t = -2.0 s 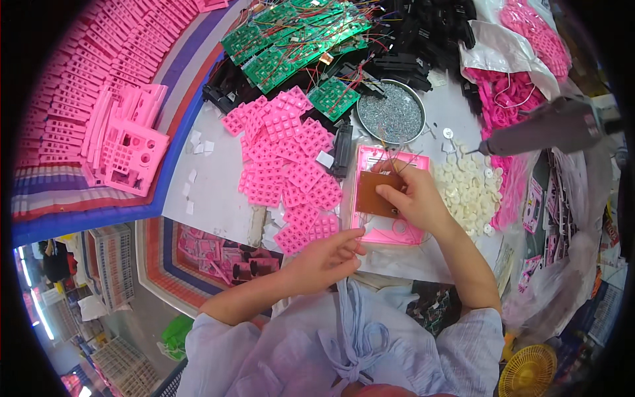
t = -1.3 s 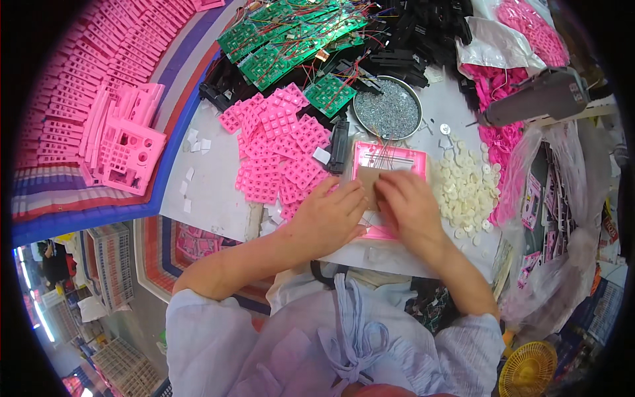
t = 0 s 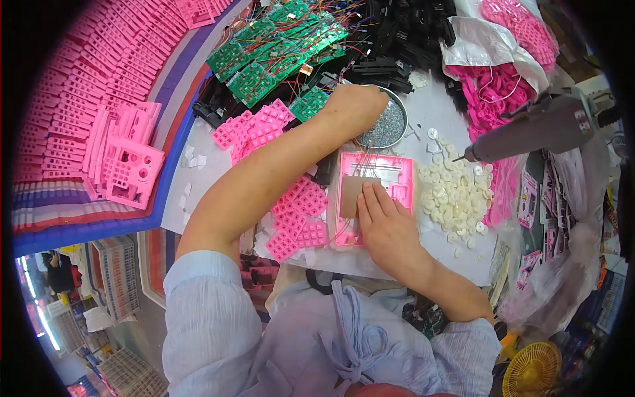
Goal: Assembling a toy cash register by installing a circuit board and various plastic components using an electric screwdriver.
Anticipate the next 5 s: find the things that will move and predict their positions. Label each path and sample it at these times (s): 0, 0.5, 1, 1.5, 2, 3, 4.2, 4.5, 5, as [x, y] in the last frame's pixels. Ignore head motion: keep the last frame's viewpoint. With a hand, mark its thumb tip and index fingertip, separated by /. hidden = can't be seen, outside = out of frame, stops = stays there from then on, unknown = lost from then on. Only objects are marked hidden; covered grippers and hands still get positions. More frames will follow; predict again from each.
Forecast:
gray electric screwdriver: [536, 129] [536, 129] [479, 61] [465, 205] [461, 202] [513, 169] [502, 244] [501, 247] [486, 235]
left hand: [377, 108]/[374, 104] [359, 209]/[363, 200] [362, 217]/[364, 209] [365, 217]/[367, 209] [366, 218]/[366, 207] [367, 186]/[369, 179] [359, 238]/[363, 237] [357, 239]/[361, 239] [342, 229]/[342, 224]
right hand: [369, 224]/[366, 195] [382, 220]/[372, 196] [439, 77]/[433, 46] [391, 211]/[398, 193] [389, 210]/[396, 191] [463, 166]/[458, 141] [444, 258]/[450, 219] [440, 279]/[444, 238] [412, 248]/[422, 217]

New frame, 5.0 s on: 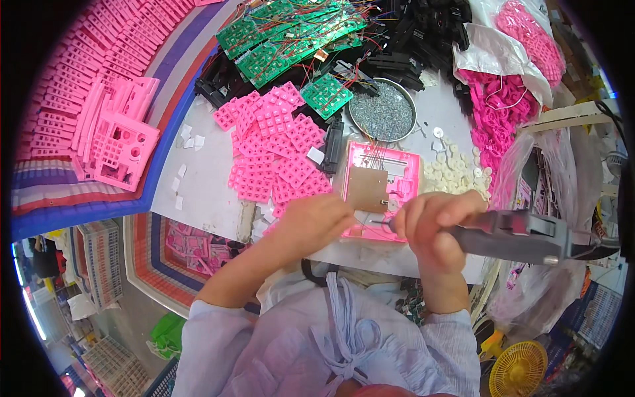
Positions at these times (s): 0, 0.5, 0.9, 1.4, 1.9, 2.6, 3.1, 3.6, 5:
gray electric screwdriver: [491, 235] [440, 214] [476, 222] [467, 210] [457, 182] [429, 153] [508, 102] stops
left hand: [347, 221]/[347, 215] [354, 215]/[349, 209] [354, 217]/[357, 209] [354, 206]/[353, 202] [358, 226]/[353, 208] [353, 238]/[354, 216] [356, 237]/[354, 230] [351, 218]/[346, 214] [355, 217]/[362, 203]
right hand: [435, 243]/[444, 214] [370, 208]/[385, 197] [392, 224]/[403, 202] [385, 215]/[398, 189] [376, 181]/[390, 163] [357, 161]/[366, 150] [406, 240]/[406, 219] [417, 248]/[417, 241] [367, 221]/[369, 213]

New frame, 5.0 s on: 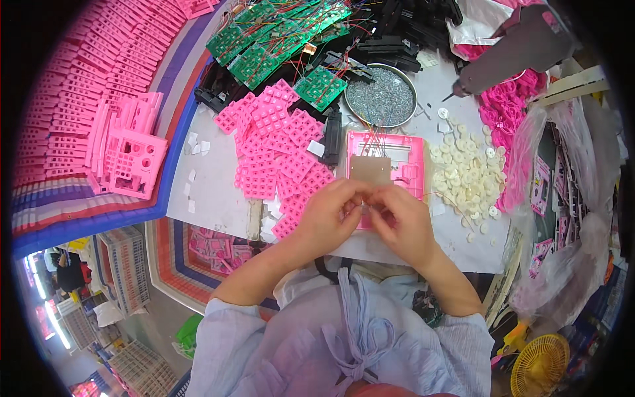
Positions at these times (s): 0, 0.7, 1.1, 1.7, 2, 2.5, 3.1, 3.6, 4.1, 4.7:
small white backing paper square: hidden hidden hidden hidden hidden hidden hidden [339, 146] [329, 131] [329, 131]
left hand: [360, 208]/[366, 193] [358, 203]/[367, 197] [358, 203]/[365, 196] [359, 204]/[363, 196] [361, 201]/[359, 201] [363, 199]/[359, 199] [357, 209]/[357, 205] [343, 189]/[337, 172] [345, 194]/[342, 198] [354, 181]/[360, 192]
right hand: [373, 211]/[373, 203] [376, 218]/[377, 212] [379, 201]/[378, 191] [374, 207]/[373, 199] [378, 213]/[378, 203] [372, 214]/[375, 208] [368, 218]/[371, 215] [376, 234]/[367, 217] [370, 234]/[362, 214] [378, 238]/[365, 211]

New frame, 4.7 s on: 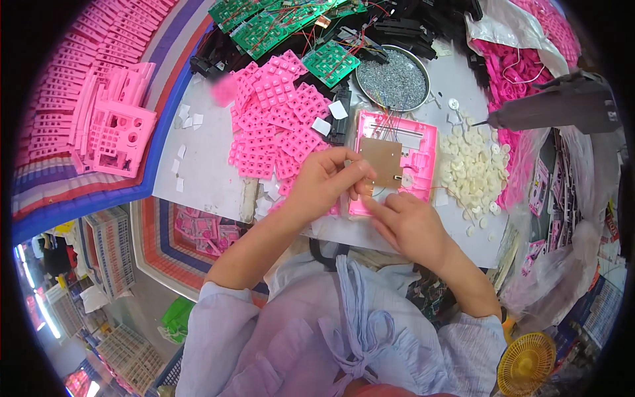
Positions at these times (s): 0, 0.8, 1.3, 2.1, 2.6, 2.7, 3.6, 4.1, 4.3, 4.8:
left hand: [362, 164]/[367, 176] [388, 193]/[384, 190] [381, 228]/[395, 216] [379, 225]/[393, 215] [382, 227]/[404, 217] [384, 228]/[408, 217] [377, 234]/[406, 219] [380, 230]/[408, 218] [377, 193]/[390, 179] [380, 134]/[377, 120]
right hand: [379, 225]/[369, 196] [413, 201]/[414, 190] [414, 223]/[416, 214] [416, 223]/[417, 217] [413, 222]/[416, 215] [413, 223]/[417, 215] [424, 242]/[418, 219] [409, 161]/[409, 151] [390, 134]/[400, 132] [402, 139]/[408, 142]

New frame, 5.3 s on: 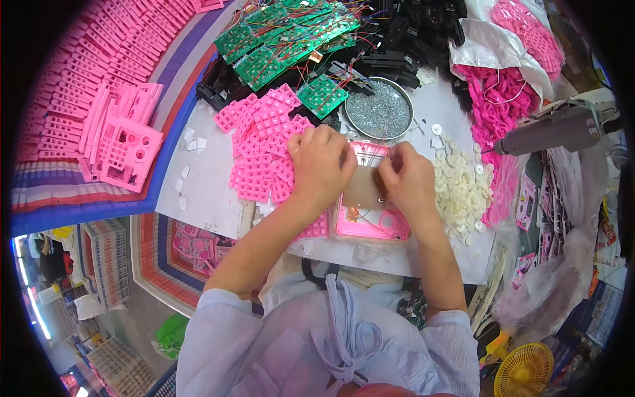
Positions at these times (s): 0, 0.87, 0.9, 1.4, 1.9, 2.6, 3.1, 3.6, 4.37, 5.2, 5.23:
left hand: [351, 151]/[344, 145] [376, 170]/[380, 162] [376, 168]/[378, 160] [376, 161]/[376, 156] [381, 166]/[379, 161] [381, 178]/[381, 174] [381, 164]/[376, 162] [382, 166]/[383, 161] [359, 141]/[356, 134] [371, 168]/[368, 163] [372, 168]/[369, 163]
right hand: [387, 158]/[393, 160] [395, 144]/[387, 134] [392, 144]/[386, 135] [393, 174]/[395, 172] [394, 196]/[399, 194] [393, 197]/[398, 196] [394, 178]/[397, 173] [397, 184]/[397, 176] [393, 196]/[389, 179] [386, 180]/[385, 159] [387, 182]/[385, 159]

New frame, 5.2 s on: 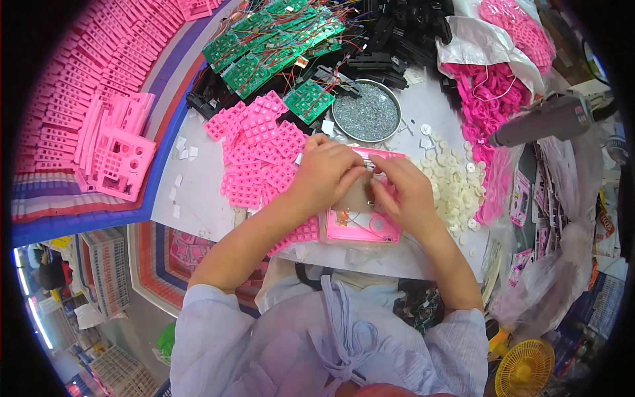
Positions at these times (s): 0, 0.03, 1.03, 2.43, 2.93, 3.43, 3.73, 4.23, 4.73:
black plastic bracket: hidden hidden hidden [366, 168] [367, 179] [366, 189] stops
left hand: [360, 171]/[357, 166] [361, 171]/[358, 166] [349, 187]/[350, 181] [347, 170]/[345, 164] [349, 171]/[348, 165] [353, 180]/[352, 172] [349, 186]/[346, 181] [356, 180]/[352, 176] [355, 182]/[353, 177]
right hand: [375, 182]/[374, 161] [376, 184]/[374, 162] [413, 87]/[416, 81] [391, 208]/[389, 167] [388, 191]/[383, 164] [387, 201]/[374, 175] [386, 204]/[371, 179] [388, 205]/[374, 177] [383, 203]/[373, 186]

